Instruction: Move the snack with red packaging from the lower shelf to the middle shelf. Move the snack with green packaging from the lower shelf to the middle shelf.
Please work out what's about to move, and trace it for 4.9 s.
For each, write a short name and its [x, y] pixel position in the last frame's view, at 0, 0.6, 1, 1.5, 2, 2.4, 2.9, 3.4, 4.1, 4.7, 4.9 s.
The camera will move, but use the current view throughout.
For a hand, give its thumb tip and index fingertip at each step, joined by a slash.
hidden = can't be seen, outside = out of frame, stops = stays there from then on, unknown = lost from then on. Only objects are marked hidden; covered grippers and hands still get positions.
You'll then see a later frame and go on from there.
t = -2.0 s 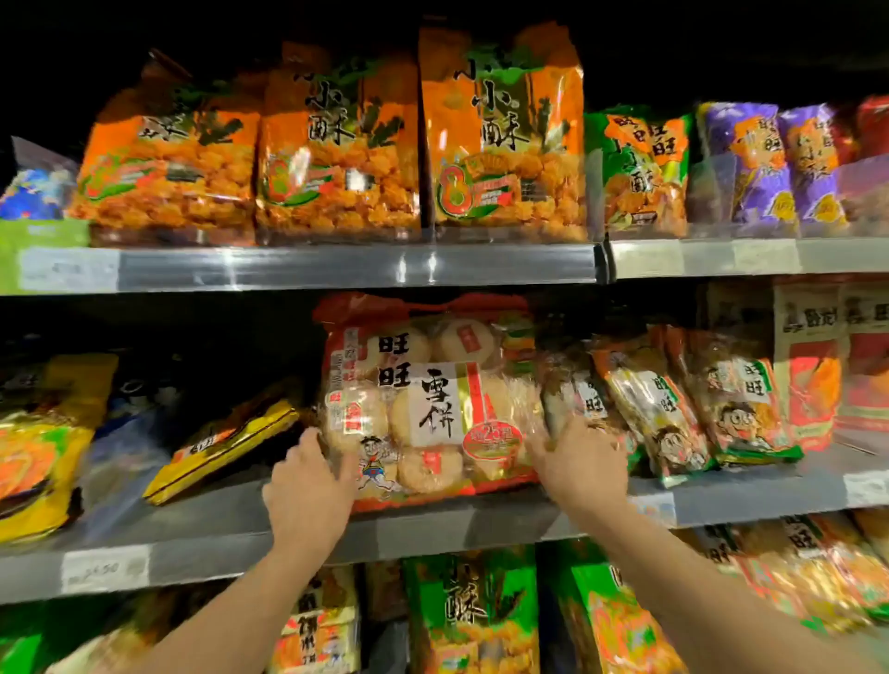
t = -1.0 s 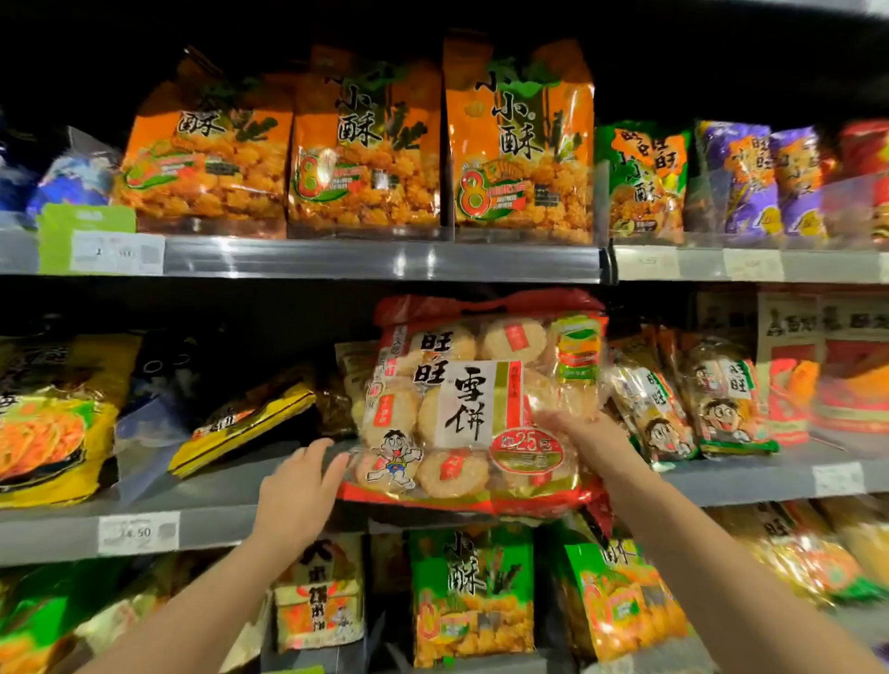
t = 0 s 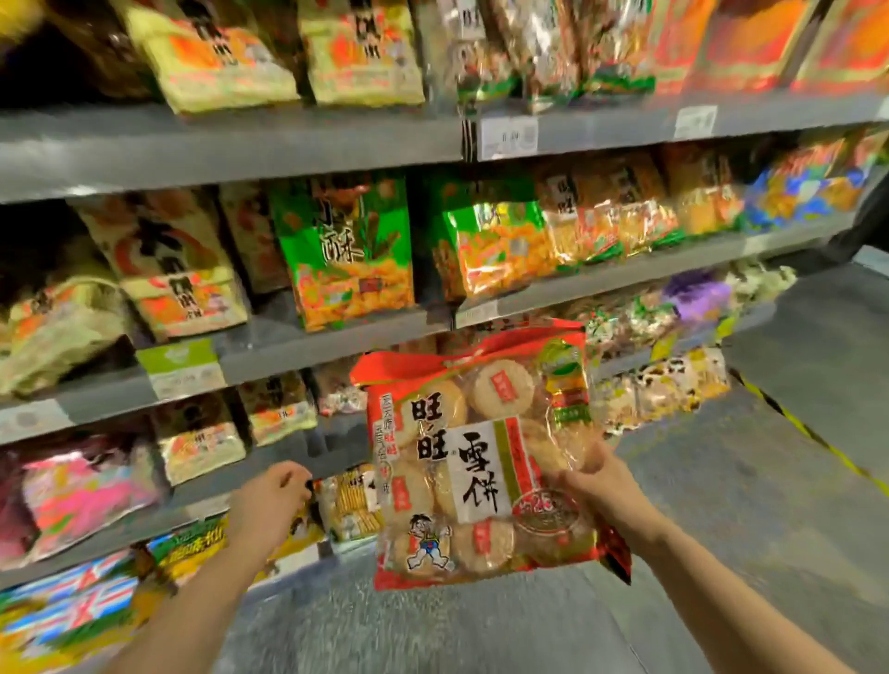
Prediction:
red bag of round rice crackers: [482, 456] [419, 393] [389, 382] [387, 385] [382, 378] [383, 378] [384, 382] [385, 382] [390, 387] stops
left hand: [302, 466]/[313, 480] [327, 429]/[332, 439] [343, 440]/[335, 415] [353, 431]/[340, 406] [372, 426]/[363, 403] [379, 433]/[372, 415] [377, 444]/[372, 422] [320, 449]/[324, 441] [258, 460]/[263, 469] [269, 385]/[277, 402] [264, 339]/[273, 351]
right hand: [544, 487]/[555, 449] [457, 411]/[465, 383] [426, 385]/[434, 357] [419, 396]/[427, 362] [420, 386]/[426, 360] [416, 400]/[440, 369] [405, 412]/[425, 381] [379, 420]/[388, 404] [295, 458]/[282, 453] [303, 379]/[290, 378] [315, 333]/[304, 331]

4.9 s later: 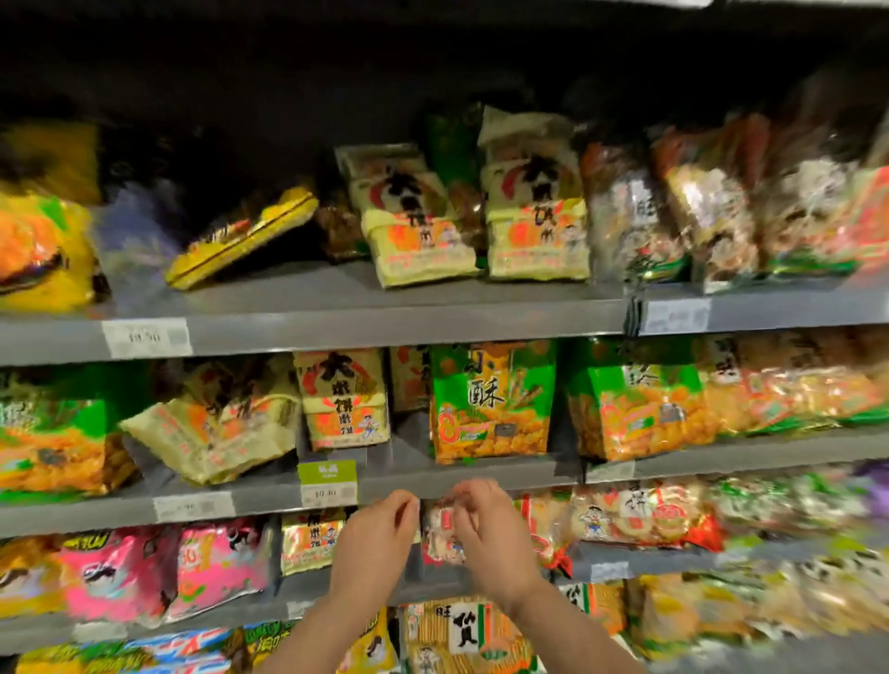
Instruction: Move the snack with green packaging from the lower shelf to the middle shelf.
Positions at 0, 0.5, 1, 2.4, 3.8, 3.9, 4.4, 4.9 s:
green bag of rice cracker bites: [493, 397] [493, 397] [485, 405] [524, 487] [490, 181] [500, 178] [517, 196] [369, 202]
left hand: [413, 494]/[416, 503] [452, 440]/[445, 439] [450, 435]/[435, 434] [478, 544]/[475, 546] [476, 239]/[435, 215] [487, 229]/[445, 205] [507, 254]/[458, 235] [341, 262]/[294, 221]
right hand: [459, 496]/[447, 488] [513, 433]/[527, 418] [548, 427]/[543, 434] [659, 517]/[635, 570] [580, 171]/[579, 202] [588, 167]/[585, 197] [602, 198]/[597, 217] [444, 205]/[442, 224]

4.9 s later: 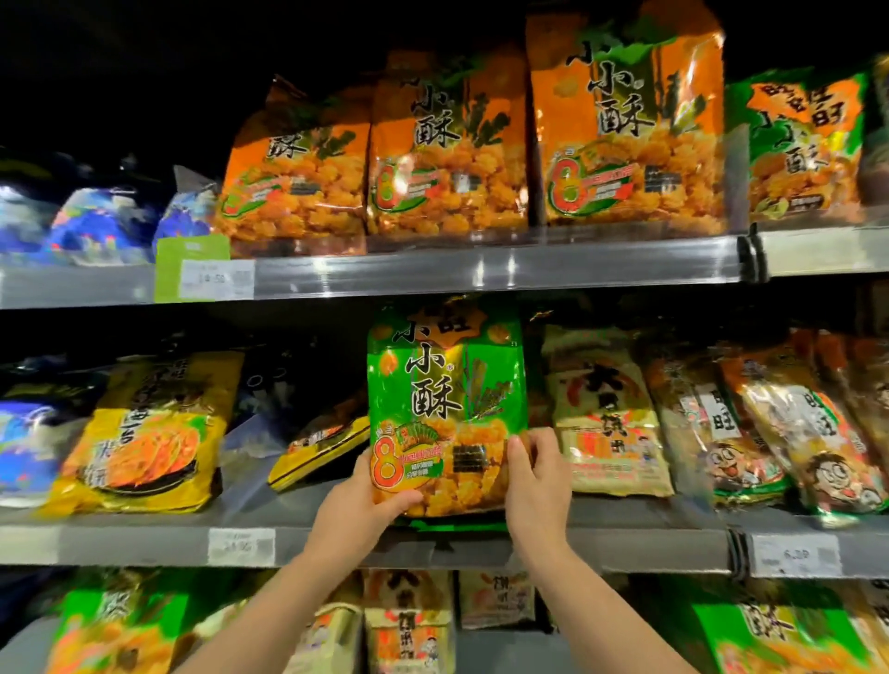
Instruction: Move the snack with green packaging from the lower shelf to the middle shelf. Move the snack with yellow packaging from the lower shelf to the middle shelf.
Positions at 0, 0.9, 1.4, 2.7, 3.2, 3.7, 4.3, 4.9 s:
green bag of rice cracker bites: [447, 414] [342, 407] [328, 407] [317, 411] stops
left hand: [420, 482]/[382, 438] [278, 492]/[268, 460] [260, 493]/[244, 479] outside outside outside outside outside
right hand: [516, 433]/[515, 456] [369, 456]/[370, 475] [357, 459]/[357, 469] outside outside outside outside outside

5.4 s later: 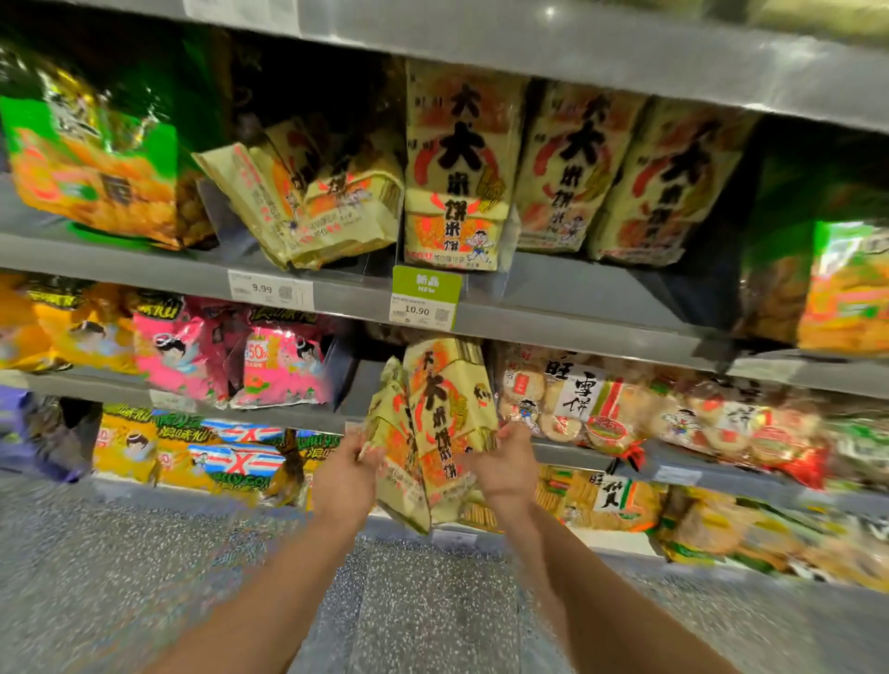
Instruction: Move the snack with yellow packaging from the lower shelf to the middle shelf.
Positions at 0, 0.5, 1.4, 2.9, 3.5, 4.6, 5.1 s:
pale yellow rice cracker pack: [396, 445] [489, 619] [653, 200] [605, 229] [632, 205] [615, 184] [680, 155]
pale yellow rice cracker pack: [454, 424] [585, 518] [726, 250] [691, 266] [689, 258] [677, 241] [695, 234]
left hand: [380, 444]/[369, 443] [432, 583]/[423, 583] [558, 256]/[555, 283] [557, 359]/[563, 332] [596, 302]/[601, 304] [573, 281]/[569, 248] [640, 266]/[640, 261]
right hand: [461, 455]/[497, 435] [615, 589]/[672, 557] [747, 278]/[782, 281] [685, 337]/[719, 334] [693, 298]/[679, 309] [674, 298]/[664, 270] [679, 284]/[671, 261]

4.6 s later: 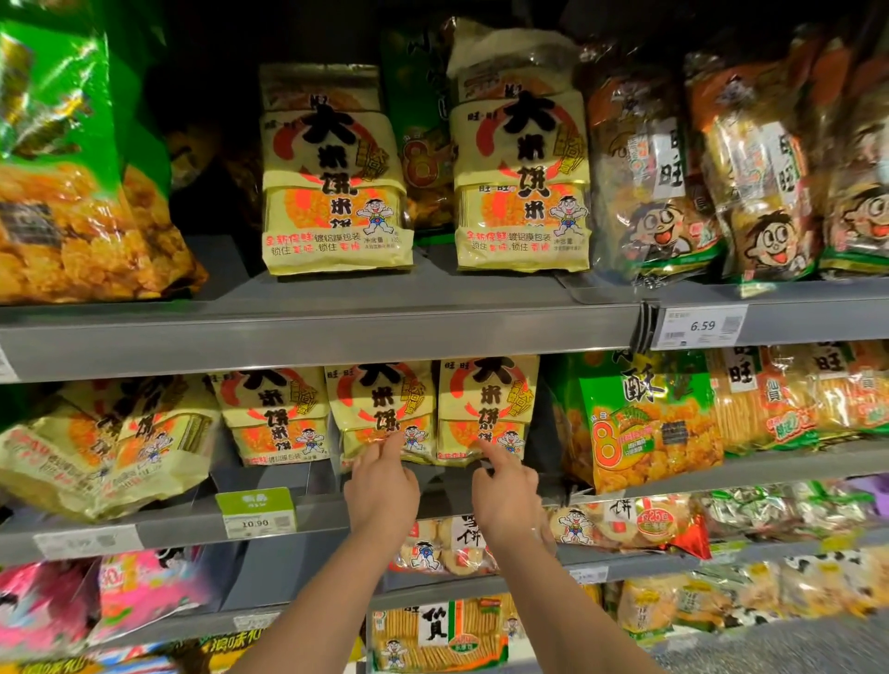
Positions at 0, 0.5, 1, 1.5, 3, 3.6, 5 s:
pale yellow rice cracker pack: [385, 409] [388, 433] [388, 433] [388, 433] [388, 433] [388, 433] hidden
pale yellow rice cracker pack: [333, 170] [333, 170] [333, 170] [331, 173] [338, 245] [343, 249] [387, 417]
pale yellow rice cracker pack: [520, 153] [520, 153] [520, 153] [519, 160] [526, 223] [521, 238] [557, 462]
left hand: [399, 464]/[396, 425] [436, 463]/[443, 448] [497, 369]/[492, 359] [383, 246]/[359, 228] [353, 310]/[366, 334] [325, 357]/[194, 346] [377, 588]/[367, 578]
right hand: [488, 467]/[482, 432] [475, 471]/[472, 440] [533, 376]/[525, 383] [518, 241]/[555, 212] [605, 265]/[627, 288] [583, 282]/[599, 321] [560, 603]/[511, 572]

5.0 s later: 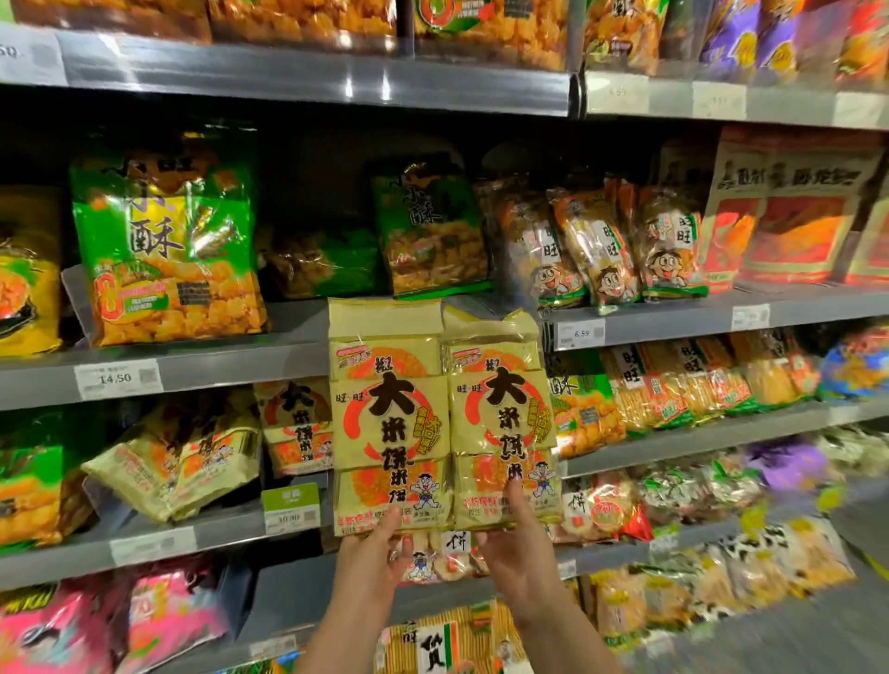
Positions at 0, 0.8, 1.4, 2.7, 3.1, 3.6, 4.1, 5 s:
pale yellow rice cracker pack: [390, 414] [408, 451] [400, 460] [395, 425] [394, 424] [393, 418] [391, 418] [355, 398]
pale yellow rice cracker pack: [503, 420] [501, 431] [479, 418] [479, 408] [477, 411] [469, 404] [470, 402] [423, 386]
left hand: [397, 508]/[385, 522] [421, 533]/[403, 540] [417, 521]/[413, 532] [422, 460]/[369, 447] [416, 456]/[381, 437] [417, 450]/[386, 401] [417, 446]/[398, 422] [148, 324]/[147, 326]
right hand: [507, 481]/[481, 481] [505, 472]/[485, 479] [480, 450]/[471, 469] [459, 463]/[504, 426] [476, 465]/[491, 427] [468, 457]/[459, 412] [460, 455]/[459, 425] [229, 311]/[250, 321]

